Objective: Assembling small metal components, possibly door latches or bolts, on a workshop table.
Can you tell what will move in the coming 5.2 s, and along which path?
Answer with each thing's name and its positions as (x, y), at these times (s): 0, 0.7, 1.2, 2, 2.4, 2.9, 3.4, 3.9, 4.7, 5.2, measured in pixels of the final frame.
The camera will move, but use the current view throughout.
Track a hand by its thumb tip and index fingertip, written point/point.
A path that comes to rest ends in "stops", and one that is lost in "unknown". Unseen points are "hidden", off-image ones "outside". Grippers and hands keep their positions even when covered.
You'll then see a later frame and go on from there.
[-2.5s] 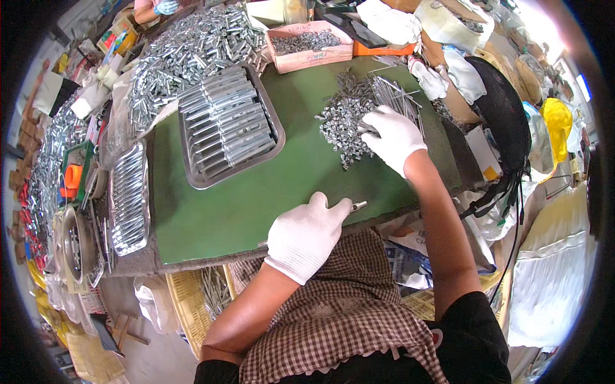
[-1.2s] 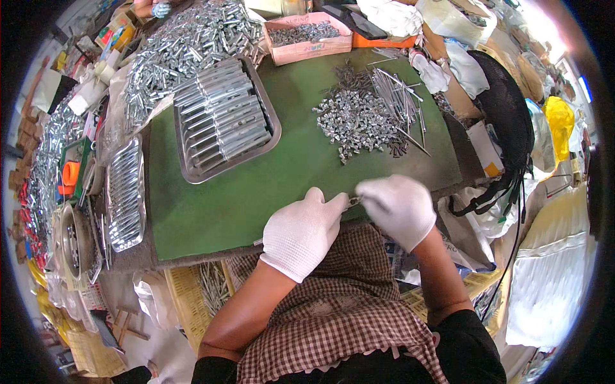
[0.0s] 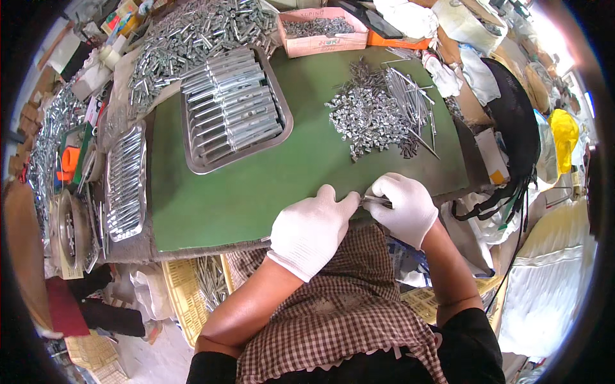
metal latch bolt: (319, 217) (321, 216) (317, 215) (324, 218) (322, 219) (326, 217) (323, 216) (280, 233) hidden hidden
small metal hand tool: (379, 200) (404, 165) (399, 184) (386, 206) (383, 209) (404, 172) (396, 189) (408, 175) hidden hidden
dirty cloth rag: hidden hidden hidden hidden hidden hidden hidden hidden (286, 155) (421, 189)
left hand: (342, 214)/(350, 197) (342, 215)/(358, 193) (344, 213)/(351, 197) (345, 215)/(350, 196) (346, 216)/(352, 200) (343, 215)/(358, 194) (343, 217)/(350, 200) (306, 229)/(305, 207) (222, 255)/(223, 242) (271, 226)/(280, 215)
right hand: (373, 204)/(375, 198) (409, 153)/(384, 169) (411, 168)/(385, 202) (369, 204)/(372, 200) (371, 207)/(372, 201) (408, 155)/(390, 171) (414, 160)/(389, 194) (425, 154)/(403, 185) (313, 186)/(311, 168) (434, 200)/(430, 191)

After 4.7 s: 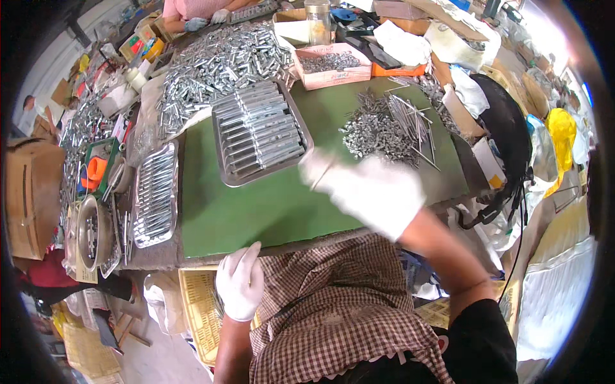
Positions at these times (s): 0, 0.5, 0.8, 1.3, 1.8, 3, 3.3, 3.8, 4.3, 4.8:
steel tray of latch bolts: (261, 132) (261, 132) (265, 130) (269, 135) (290, 139) stops
metal latch bolt: hidden hidden hidden hidden hidden (307, 178) (336, 214) (339, 216) (333, 227) (341, 227)
small metal hand tool: hidden hidden hidden hidden (437, 184) (404, 202) (389, 202) (399, 206) (407, 165) (396, 140)
dirty cloth rag: (317, 169) (431, 200) (475, 147) (484, 157) stops
left hand: (252, 260)/(256, 246) (301, 234)/(311, 221) (307, 172)/(306, 154) (313, 179)/(312, 170) (339, 189)/(336, 178) (324, 184)/(330, 169) (350, 221)/(358, 199) (352, 217)/(364, 203) (350, 225)/(360, 213) (359, 224)/(367, 211)
right hand: (339, 197)/(337, 183) (444, 210)/(440, 202) (479, 162)/(485, 145) (436, 177)/(436, 163) (434, 176)/(432, 167) (400, 197)/(389, 186) (377, 204)/(367, 205) (381, 208)/(380, 202) (394, 168)/(392, 163) (398, 141)/(398, 139)

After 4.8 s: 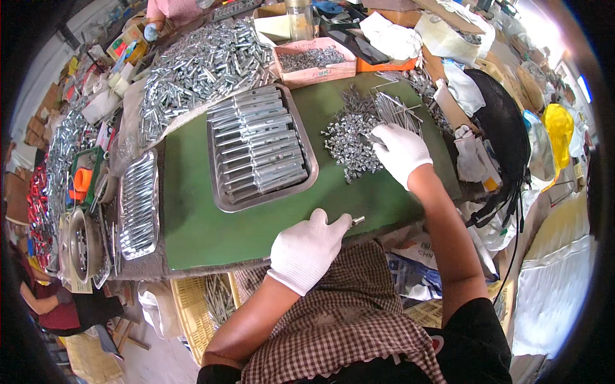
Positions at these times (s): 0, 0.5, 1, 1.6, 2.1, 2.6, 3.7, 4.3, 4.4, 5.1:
small metal hand tool: (376, 140) (366, 220) (401, 161) (382, 211) (373, 216) (391, 185) (387, 202) (371, 205) (369, 205) (367, 198)
left hand: (336, 233)/(344, 220) (338, 231)/(344, 218) (341, 232)/(345, 219) (338, 226)/(342, 212) (341, 232)/(347, 213) (336, 229)/(344, 212) (341, 224)/(339, 209) (239, 224)/(242, 208) (261, 157)/(264, 142) (322, 217)/(329, 197)
right hand: (377, 142)/(378, 139) (357, 223)/(360, 216) (391, 166)/(401, 162) (367, 214)/(367, 208) (361, 222)/(362, 214) (407, 164)/(384, 193) (400, 174)/(382, 209) (379, 179)/(360, 168) (374, 179)/(354, 171) (359, 196)/(344, 191)

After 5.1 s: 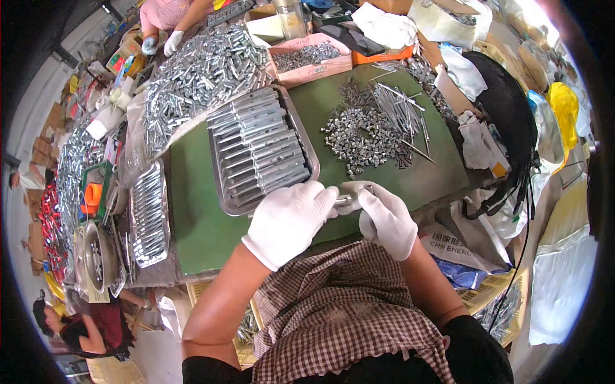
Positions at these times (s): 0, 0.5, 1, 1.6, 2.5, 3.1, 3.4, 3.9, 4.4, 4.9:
metal latch bolt: (306, 206) (309, 226) (319, 237) (321, 234) (321, 234) (321, 236) (322, 235) (321, 234) (315, 234) (287, 255)
small metal hand tool: (370, 193) (370, 204) (371, 140) (381, 191) (370, 173) (375, 214) (375, 216) (378, 199) (377, 196) (399, 177)
left hand: (326, 216)/(332, 194) (324, 226)/(334, 210) (338, 230)/(345, 218) (340, 228)/(345, 215) (340, 227)/(346, 214) (341, 229)/(345, 217) (344, 229)/(347, 215) (341, 228)/(347, 210) (341, 226)/(345, 214) (311, 246)/(301, 238)
right hand: (361, 192)/(347, 188) (354, 210)/(355, 208) (365, 141)/(364, 136) (373, 195)/(371, 188) (356, 176)/(370, 167) (367, 216)/(364, 209) (367, 219)/(365, 210) (361, 209)/(358, 193) (382, 169)/(373, 201) (411, 158)/(393, 186)

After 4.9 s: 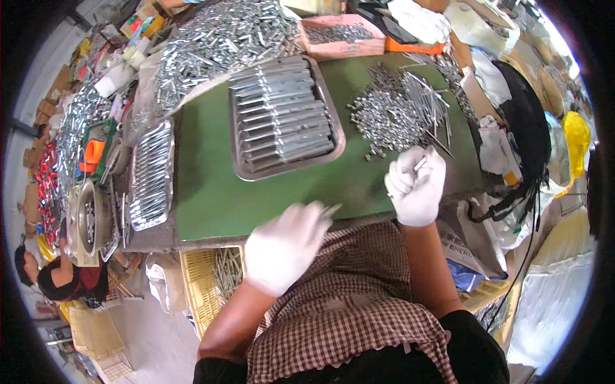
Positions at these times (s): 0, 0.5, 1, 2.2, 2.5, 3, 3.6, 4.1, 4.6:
metal latch bolt: hidden hidden (272, 88) (335, 215) stops
small metal hand tool: (420, 165) (393, 187) (395, 188) (424, 139) (417, 157) (400, 162) (394, 200) (394, 194) (414, 172)
left hand: (322, 224)/(313, 214) (270, 119)/(269, 104) (282, 94)/(278, 82) (354, 211)/(363, 199) (355, 209)/(364, 197) (359, 209)/(366, 195) (357, 209)/(364, 195) (357, 211)/(367, 189) (356, 213)/(367, 194)
right hand: (434, 148)/(414, 173) (398, 159)/(379, 151) (398, 166)/(378, 160) (418, 139)/(421, 136) (410, 158)/(412, 152) (389, 166)/(396, 157) (385, 200)/(385, 191) (383, 199)/(388, 189) (426, 153)/(409, 183)

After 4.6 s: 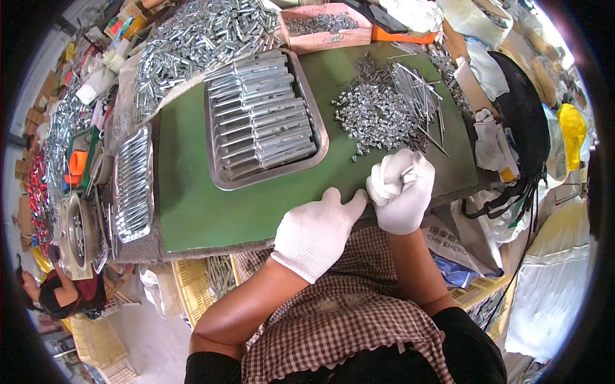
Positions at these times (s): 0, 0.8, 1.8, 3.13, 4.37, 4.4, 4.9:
metal latch bolt: hidden hidden (314, 181) (323, 212) stops
small metal hand tool: (406, 173) hidden (382, 180) (393, 175) (396, 195) (394, 200) (385, 195)
left hand: (345, 215)/(356, 196) (213, 283)/(204, 274) (331, 193)/(339, 173) (344, 207)/(351, 195) (349, 211)/(355, 197) stops
right hand: (419, 152)/(400, 185) (401, 157)/(382, 169) (385, 168)/(361, 162) (382, 176)/(383, 168) (380, 192)/(382, 185) (377, 201)/(379, 194) (372, 201)/(378, 191)

